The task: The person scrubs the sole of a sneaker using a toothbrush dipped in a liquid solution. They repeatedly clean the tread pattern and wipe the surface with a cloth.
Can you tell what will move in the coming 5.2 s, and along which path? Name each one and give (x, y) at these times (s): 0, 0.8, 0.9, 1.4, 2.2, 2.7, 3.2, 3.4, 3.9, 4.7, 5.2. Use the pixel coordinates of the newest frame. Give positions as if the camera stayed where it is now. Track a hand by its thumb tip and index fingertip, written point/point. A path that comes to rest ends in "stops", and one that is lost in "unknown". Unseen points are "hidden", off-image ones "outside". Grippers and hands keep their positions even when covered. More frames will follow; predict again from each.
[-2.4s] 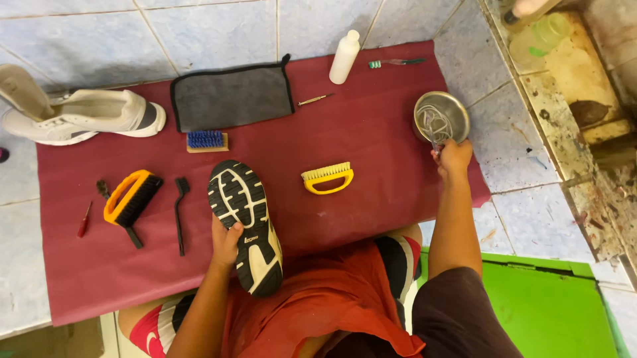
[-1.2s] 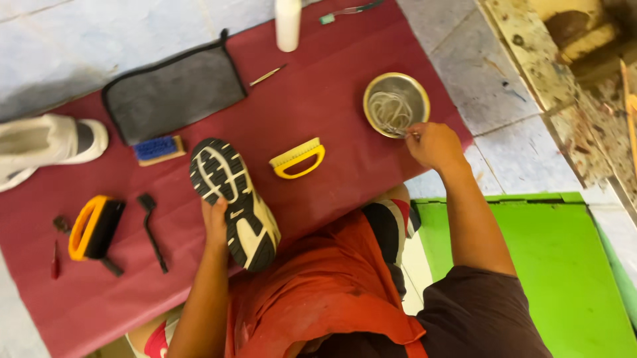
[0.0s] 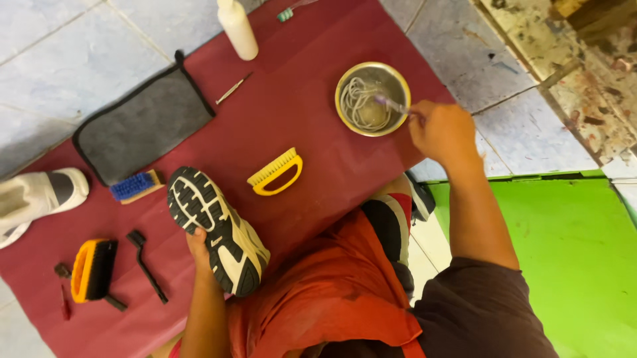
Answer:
white sneaker with black tread sole: (218, 231) (217, 229) (216, 230) (217, 229) (217, 227) (215, 227) (218, 219) stops
clear purple toothbrush: (397, 106) (395, 99) (400, 106) (397, 113) (394, 103) (394, 101) (399, 112) (388, 118) (388, 121) (386, 120) (392, 119)
left hand: (202, 228)/(199, 210) (205, 231)/(203, 211) (205, 230)/(206, 210) (199, 224)/(198, 203) (201, 225)/(198, 205) (207, 226)/(202, 205) (215, 217)/(197, 199) (218, 212)/(206, 198) (204, 216)/(199, 197) (205, 220)/(204, 208) (205, 214)/(199, 197)
right hand: (415, 125)/(413, 118) (415, 117)/(412, 109) (417, 122)/(413, 115) (419, 128)/(414, 119) (413, 121)/(410, 114) (413, 121)/(411, 114) (416, 143)/(412, 130) (407, 150)/(405, 138) (402, 152)/(402, 140) (400, 152)/(401, 140) (394, 155)/(392, 150)

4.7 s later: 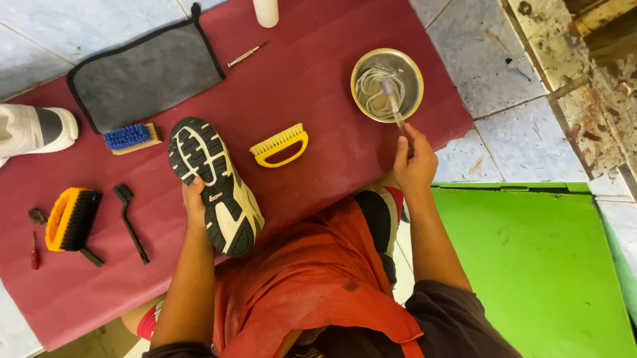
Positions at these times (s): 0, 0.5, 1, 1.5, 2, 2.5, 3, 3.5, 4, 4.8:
white sneaker with black tread sole: (215, 186) (216, 185) (216, 188) (213, 200) (253, 244) (253, 249) (262, 250) stops
clear purple toothbrush: (396, 109) (401, 111) (410, 85) (327, 133) (263, 199) (259, 204) (257, 214) (261, 218) (268, 215) (269, 222)
left hand: (201, 183)/(202, 170) (202, 176)/(198, 159) (198, 184)/(188, 160) (183, 187)/(187, 166) (262, 244)/(236, 224) (264, 255)/(234, 239) (269, 257)/(239, 241) (275, 258)/(243, 241) (271, 257)/(243, 241) (276, 257)/(248, 239)
right hand: (404, 143)/(407, 132) (397, 147)/(396, 142) (417, 110)/(410, 112) (344, 146)/(332, 140) (270, 180)/(292, 180) (264, 193)/(286, 193) (260, 198)/(285, 200) (265, 203)/(289, 203) (272, 199)/(299, 201) (273, 206)/(298, 208)

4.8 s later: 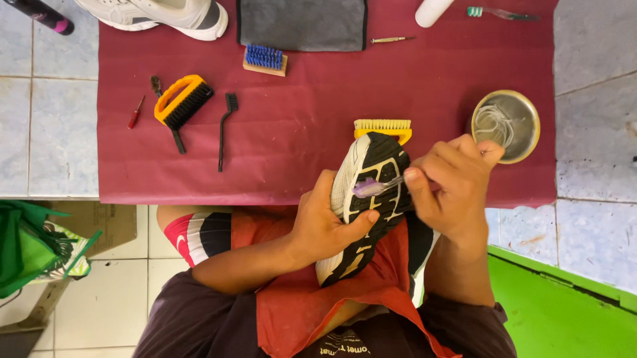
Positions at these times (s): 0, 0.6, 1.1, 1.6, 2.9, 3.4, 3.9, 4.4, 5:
clear purple toothbrush: (388, 184) (395, 186) (392, 188) (386, 184) (377, 190) (378, 191) (377, 197) (373, 191) (373, 198)
right hand: (408, 171)/(417, 186) (419, 171)/(428, 187) (409, 175)/(419, 186) (405, 170)/(416, 182) (394, 181)/(406, 194) (396, 180)/(409, 193) (393, 185)/(407, 197) (388, 184)/(402, 192) (387, 185)/(401, 195)

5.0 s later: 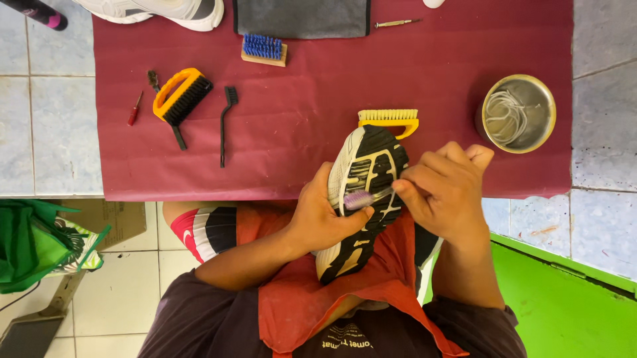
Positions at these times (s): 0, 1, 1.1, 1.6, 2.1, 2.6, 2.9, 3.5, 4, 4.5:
white sneaker with black tread sole: (361, 203) (362, 203) (362, 204) (363, 205) (344, 197) (349, 200) stops
clear purple toothbrush: (378, 195) (382, 188) (384, 197) (379, 196) (371, 197) (368, 190) (366, 193) (372, 200) (367, 203) (361, 203)
left hand: (367, 214)/(352, 184) (371, 215)/(354, 183) (370, 219)/(353, 186) (369, 218)/(352, 186) (349, 158)/(336, 190) (341, 158)/(336, 188) (342, 159)/(338, 189) (346, 163)/(338, 194) stops
right hand: (393, 182)/(408, 191) (396, 180)/(411, 185) (396, 186)/(414, 192) (390, 181)/(408, 189) (383, 188)/(397, 196) (383, 184)/(395, 190) (381, 184)/(396, 193) (386, 192)/(403, 199) (378, 194)/(396, 202) (375, 193)/(392, 199)

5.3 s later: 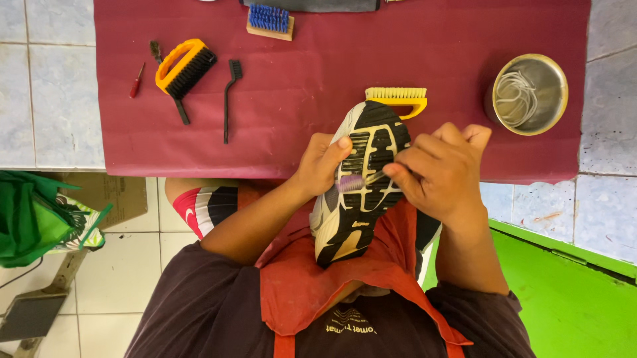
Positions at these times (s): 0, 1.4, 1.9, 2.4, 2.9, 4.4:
white sneaker with black tread sole: (357, 183) (364, 185) (362, 184) (354, 173) (353, 171) (349, 163)
clear purple toothbrush: (370, 178) (369, 176) (374, 169) (389, 173) (370, 175) (364, 167)
left hand: (354, 142)/(343, 173) (352, 147)/(333, 173) (352, 148)/(342, 175) (342, 137)/(335, 167) (354, 124)/(347, 152) (348, 116)/(345, 143)
right hand: (385, 166)/(404, 172) (377, 159)/(410, 158) (378, 156)/(416, 148) (400, 166)/(414, 168) (383, 169)/(396, 178) (376, 161)/(389, 174)

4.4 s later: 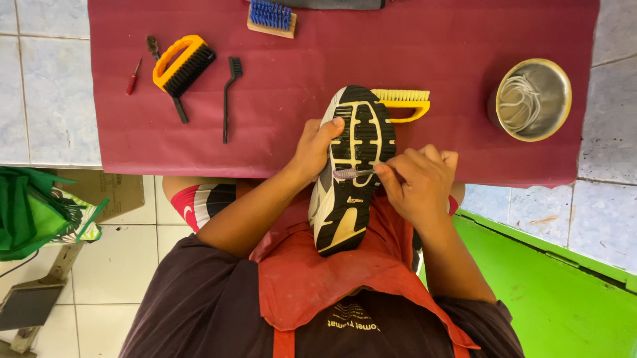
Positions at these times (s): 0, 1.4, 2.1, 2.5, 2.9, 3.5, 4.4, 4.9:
clear purple toothbrush: (365, 172) (374, 181) (369, 190) (378, 189) (369, 191) (371, 196) (374, 189) (477, 168)
left hand: (351, 121)/(347, 148) (346, 125)/(347, 150) (347, 127)/(348, 150) (348, 126)/(347, 152) (349, 130)/(348, 153) (347, 130)/(347, 154) (351, 130)/(351, 155) (340, 138)/(346, 156)
right hand: (378, 167)/(390, 180) (385, 176)/(399, 187) (379, 187)/(394, 196) (388, 186)/(403, 196) (380, 188)/(393, 196) (381, 190)/(398, 199) (387, 184)/(401, 194) (479, 167)/(457, 191)

